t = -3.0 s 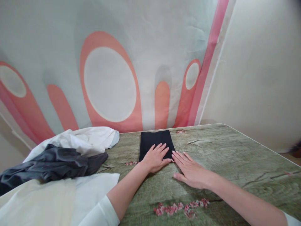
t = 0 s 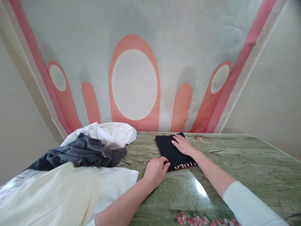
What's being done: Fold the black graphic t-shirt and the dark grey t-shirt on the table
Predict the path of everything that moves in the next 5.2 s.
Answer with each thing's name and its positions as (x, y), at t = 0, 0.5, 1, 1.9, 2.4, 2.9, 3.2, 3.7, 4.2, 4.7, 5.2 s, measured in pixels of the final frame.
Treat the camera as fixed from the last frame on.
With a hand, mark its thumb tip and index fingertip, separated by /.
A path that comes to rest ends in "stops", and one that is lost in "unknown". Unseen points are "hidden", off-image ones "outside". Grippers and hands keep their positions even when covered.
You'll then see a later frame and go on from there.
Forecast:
black Pink Panther t-shirt: (174, 151) (179, 150) (177, 151) (176, 151) (177, 150) (179, 151) (178, 149) (178, 149) (181, 153) (180, 155) (199, 158)
left hand: (169, 164)/(168, 163) (166, 167)/(175, 159) (152, 156)/(157, 146) (155, 154)/(158, 148) (174, 178)/(176, 162) (166, 169)/(166, 154) (183, 182)/(184, 165) (178, 176)/(181, 160) (175, 174)/(188, 165) (172, 172)/(186, 164) (180, 158)/(182, 153)
right hand: (173, 141)/(174, 137) (186, 146)/(188, 141) (196, 148)/(196, 139) (185, 162)/(182, 151) (182, 186)/(174, 166) (192, 191)/(185, 167) (191, 187)/(185, 164) (194, 173)/(186, 170) (190, 183)/(182, 179) (205, 161)/(197, 152) (216, 137)/(209, 132)

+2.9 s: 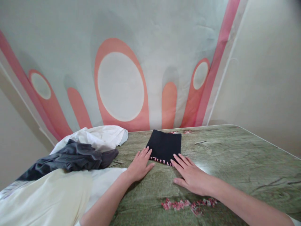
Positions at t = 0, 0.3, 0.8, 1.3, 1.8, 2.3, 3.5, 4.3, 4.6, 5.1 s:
black Pink Panther t-shirt: (165, 147) (164, 145) (164, 145) (165, 149) (166, 150) (177, 151) (174, 162) stops
left hand: (154, 164)/(154, 151) (168, 174)/(169, 159) (164, 169)/(167, 155) (162, 168)/(172, 158) (158, 167)/(169, 157) (159, 153)/(163, 148) (154, 157)/(152, 157) (158, 144)/(156, 143) stops
right hand: (175, 181)/(171, 161) (175, 178)/(171, 158) (178, 165)/(172, 163) (172, 174)/(166, 172) (189, 153)/(181, 146) (191, 131)/(187, 127) (188, 143)/(187, 143) (187, 145)/(184, 143) (187, 143)/(185, 143) (187, 142)/(184, 139)

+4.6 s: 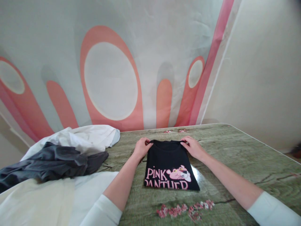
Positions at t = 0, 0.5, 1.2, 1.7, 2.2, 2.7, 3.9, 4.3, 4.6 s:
black Pink Panther t-shirt: (169, 164) (170, 163) (168, 162) (171, 162) (171, 160) (170, 159) (168, 154) (164, 153) (163, 154)
left hand: (152, 144)/(151, 144) (151, 143)/(150, 143) (149, 142)/(148, 139) (172, 153)/(169, 144) (176, 157)/(172, 145) (181, 163)/(177, 149) (175, 156)/(173, 146) (160, 148)/(161, 138) (152, 147)/(151, 140)
right hand: (182, 143)/(180, 143) (182, 142)/(180, 139) (181, 141)/(180, 138) (183, 140)/(182, 136) (186, 138)/(184, 136) (176, 154)/(175, 143) (185, 182)/(181, 159) (164, 164)/(164, 149) (166, 165)/(163, 150)

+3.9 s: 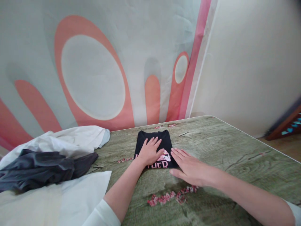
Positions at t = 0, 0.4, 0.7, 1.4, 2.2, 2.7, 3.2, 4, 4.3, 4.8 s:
left hand: (164, 150)/(162, 141) (149, 144)/(151, 134) (142, 144)/(141, 137) (134, 140)/(134, 139) (135, 140)/(134, 138) (135, 140)/(134, 137) (134, 138)/(135, 135) (152, 143)/(153, 135) (177, 160)/(174, 149) (172, 160)/(172, 154)
right hand: (172, 172)/(169, 152) (153, 159)/(154, 145) (156, 160)/(153, 146) (141, 165)/(140, 163) (144, 165)/(141, 162) (144, 163)/(144, 165) (138, 166)/(142, 165) (143, 158)/(141, 162) (159, 140)/(154, 134) (170, 133)/(165, 129)

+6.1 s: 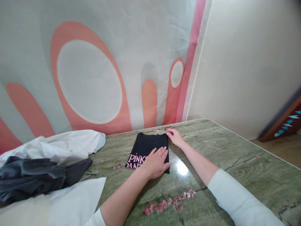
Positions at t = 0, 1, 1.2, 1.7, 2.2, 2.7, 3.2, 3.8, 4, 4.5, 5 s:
black Pink Panther t-shirt: (149, 151) (151, 153) (152, 153) (153, 151) (153, 148) (152, 147) (148, 159) (144, 161) (141, 161) (158, 179) (158, 180)
left hand: (171, 164)/(169, 152) (131, 145)/(132, 141) (131, 145)/(133, 142) (132, 143)/(132, 140) (138, 139)/(135, 136) (139, 138)/(137, 132) (143, 140)/(144, 132) (149, 165)/(151, 148) (145, 196)/(148, 169) outside/(147, 203) (135, 224)/(143, 215)
right hand: (168, 133)/(166, 132) (166, 137)/(165, 133) (166, 137)/(166, 132) (161, 136)/(160, 132) (160, 132)/(159, 131) (159, 133)/(158, 130) (164, 147)/(166, 147) (173, 148)/(160, 144) (169, 151)/(155, 151) (195, 190)/(182, 187) (189, 188)/(181, 192)

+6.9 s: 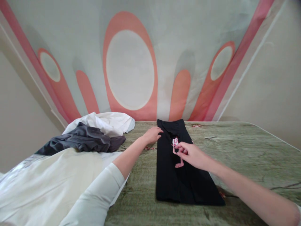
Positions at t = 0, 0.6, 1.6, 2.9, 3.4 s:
left hand: (161, 136)/(164, 133) (170, 136)/(172, 136) (171, 138)/(171, 137) (169, 139)/(172, 140) (170, 138)/(173, 139)
right hand: (178, 154)/(175, 151) (172, 179)/(169, 169) (174, 179)/(171, 169) (175, 180)/(170, 181) (179, 180)/(174, 182)

